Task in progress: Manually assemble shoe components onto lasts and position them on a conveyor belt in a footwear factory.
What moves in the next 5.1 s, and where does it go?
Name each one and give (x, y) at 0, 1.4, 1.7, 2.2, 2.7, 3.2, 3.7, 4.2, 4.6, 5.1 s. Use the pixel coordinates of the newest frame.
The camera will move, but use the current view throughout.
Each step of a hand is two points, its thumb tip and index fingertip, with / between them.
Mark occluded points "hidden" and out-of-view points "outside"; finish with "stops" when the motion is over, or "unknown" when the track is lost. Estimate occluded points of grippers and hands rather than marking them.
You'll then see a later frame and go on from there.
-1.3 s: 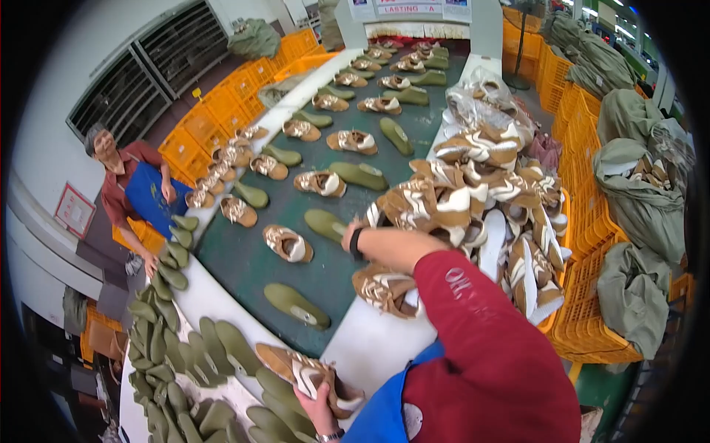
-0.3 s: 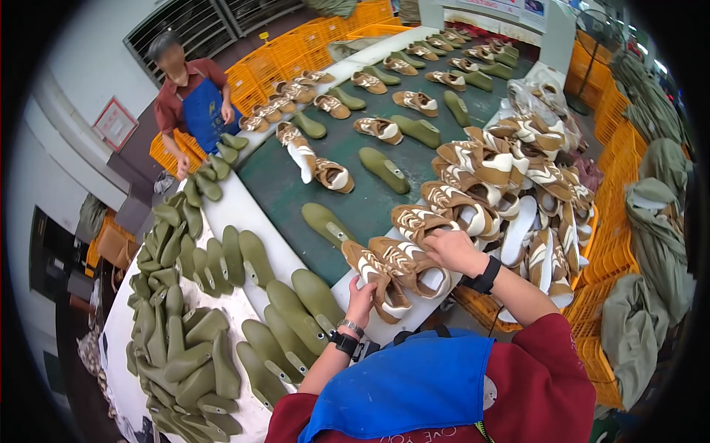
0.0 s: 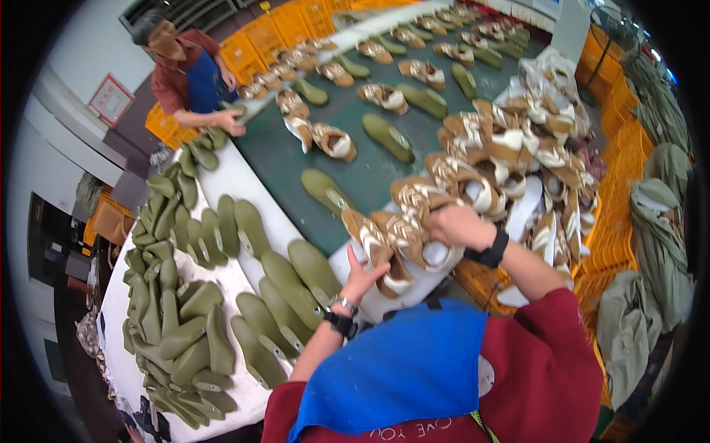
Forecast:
brown and white sneaker upper: (375, 250) (368, 275) (397, 260) (441, 286) (448, 289) (452, 272) (373, 269) (295, 214) (274, 171) (271, 165)
left hand: (387, 265)/(348, 246) (326, 291)/(320, 279) (364, 276)/(367, 258) (367, 281)/(377, 282) (398, 282)/(400, 259) (397, 265)/(398, 244) (349, 258)/(349, 252) (287, 292)/(264, 265) (187, 417)/(140, 362) (171, 421)/(103, 363)
right hand: (436, 234)/(441, 228) (370, 281)/(362, 264) (377, 273)/(371, 259) (396, 278)/(395, 268) (398, 270)/(396, 255) (405, 272)/(402, 248) (355, 311)/(358, 290) (324, 214)/(322, 202) (298, 179)/(298, 172) (299, 187)/(288, 178)

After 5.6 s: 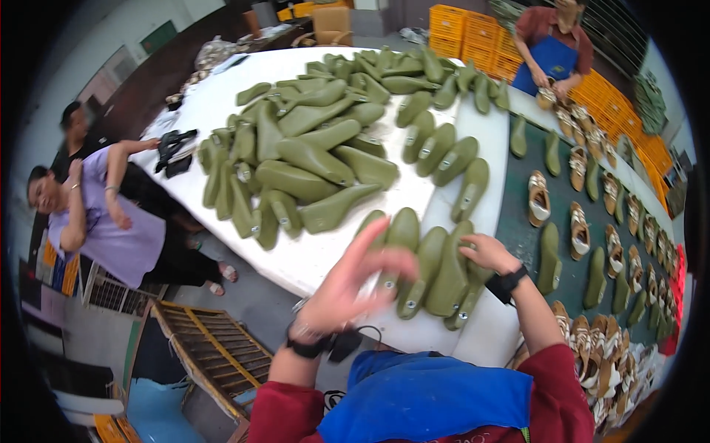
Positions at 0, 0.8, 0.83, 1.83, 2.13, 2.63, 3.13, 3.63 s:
green plastic shoe last: hidden hidden hidden (305, 170) (305, 170) (305, 170) (338, 208) (339, 223)
green plastic shoe last: (338, 208) (338, 208) (338, 208) (374, 249) (371, 249) (347, 248) (375, 246) (375, 246)
green plastic shoe last: (367, 238) (402, 246) (404, 246) (401, 255) stops
green plastic shoe last: (398, 246) (429, 248) stops
green plastic shoe last: (422, 272) (445, 272) stops
green plastic shoe last: (449, 269) (471, 274) stops
green plastic shoe last: (470, 284) (491, 285) stops
left hand: (372, 310)/(383, 249) (401, 269)/(397, 243) (405, 270)/(401, 243) (365, 253)/(358, 252) (290, 210)/(267, 194) (352, 283)/(340, 250) (325, 218)/(316, 200) (316, 231)/(333, 241)
right hand: (459, 252)/(461, 240) (467, 292)/(487, 266) (469, 293)/(488, 266) (465, 297)/(488, 271) (465, 295)/(487, 268) (470, 295)/(491, 268) (467, 295)/(490, 269) (455, 287)/(474, 256)

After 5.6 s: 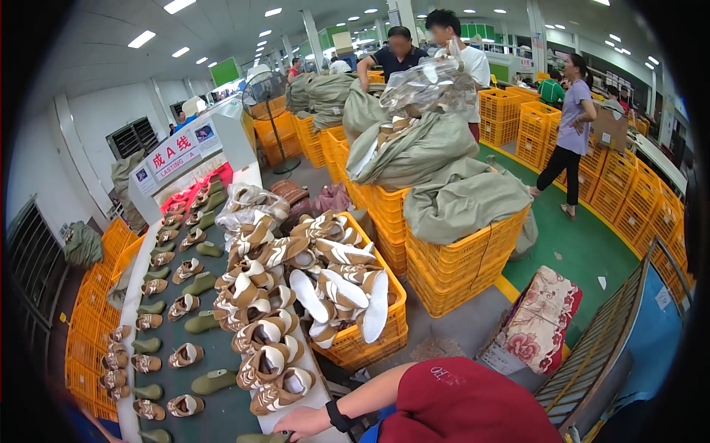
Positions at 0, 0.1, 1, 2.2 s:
green plastic shoe last: (264, 439) (278, 437) (279, 426) (279, 426)
right hand: outside/(282, 441) (298, 439)/(292, 431) (405, 90)/(369, 97) (651, 94)/(646, 76)

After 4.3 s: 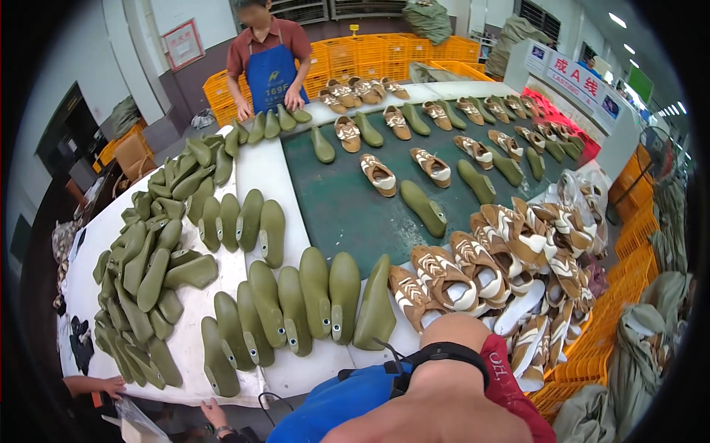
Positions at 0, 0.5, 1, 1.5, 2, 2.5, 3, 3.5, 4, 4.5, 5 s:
green plastic shoe last: (375, 305) (375, 305) (377, 305) (381, 305) (365, 223) (387, 205) stops
left hand: (212, 400)/(204, 400) (209, 402)/(206, 401) (347, 325)/(331, 292) (350, 325)/(338, 298) (353, 333)/(341, 306) (363, 321)/(347, 291) (241, 344)/(223, 344) (242, 344)/(231, 350) stops

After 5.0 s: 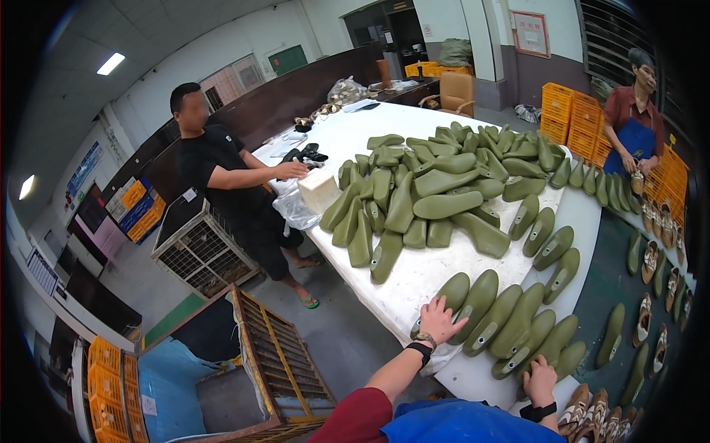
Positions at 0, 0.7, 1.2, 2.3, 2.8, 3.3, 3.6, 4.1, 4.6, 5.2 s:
brown and white sneaker upper: (567, 417) (567, 417) (567, 417) (567, 417) (567, 417) (564, 421) (556, 419) (558, 412) (561, 394) (559, 406)
left hand: (463, 320)/(448, 313) (464, 321)/(447, 315) (464, 319)/(447, 313) (454, 317)/(441, 308) (450, 316)/(439, 309) (442, 310)/(434, 302) (499, 331)/(505, 314) (529, 402)/(543, 390) (541, 400)/(547, 388) (542, 407)/(553, 396)
right hand: (526, 376)/(533, 369) (525, 374)/(531, 366) (526, 372)/(530, 365) (521, 369)/(524, 368) (612, 368)/(617, 356) (561, 433)/(568, 427) (554, 429)/(555, 428) (555, 421)/(557, 420) (560, 401)/(566, 396) (559, 422)/(569, 408)

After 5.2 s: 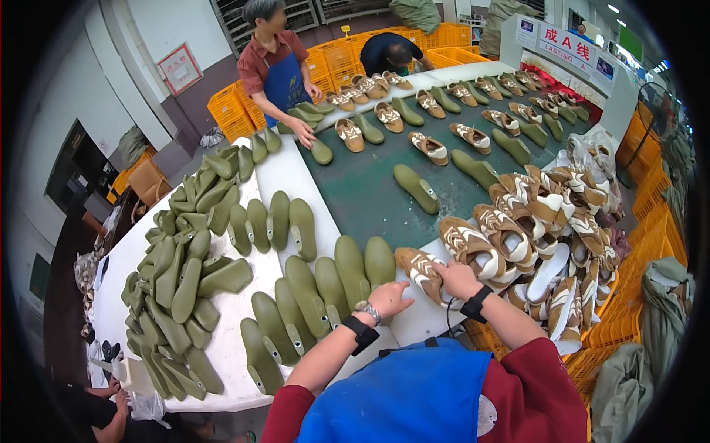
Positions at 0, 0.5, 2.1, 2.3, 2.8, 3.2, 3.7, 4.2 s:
brown and white sneaker upper: (428, 276) (414, 217) (389, 232) (382, 238) (371, 209) (393, 168) stops
left hand: (412, 301)/(408, 285) (416, 249)/(401, 223) (375, 243)/(377, 222) (365, 233)/(368, 212) (350, 227)/(347, 203) (335, 331)/(325, 308) (339, 328)/(333, 298) (364, 312)/(365, 282)
right hand: (446, 280)/(436, 267) (428, 243)/(427, 222) (397, 223)/(396, 217) (399, 226)/(396, 216) (391, 227)/(384, 210) (396, 186)/(394, 177) (371, 186)/(368, 184) (404, 329)/(385, 319)

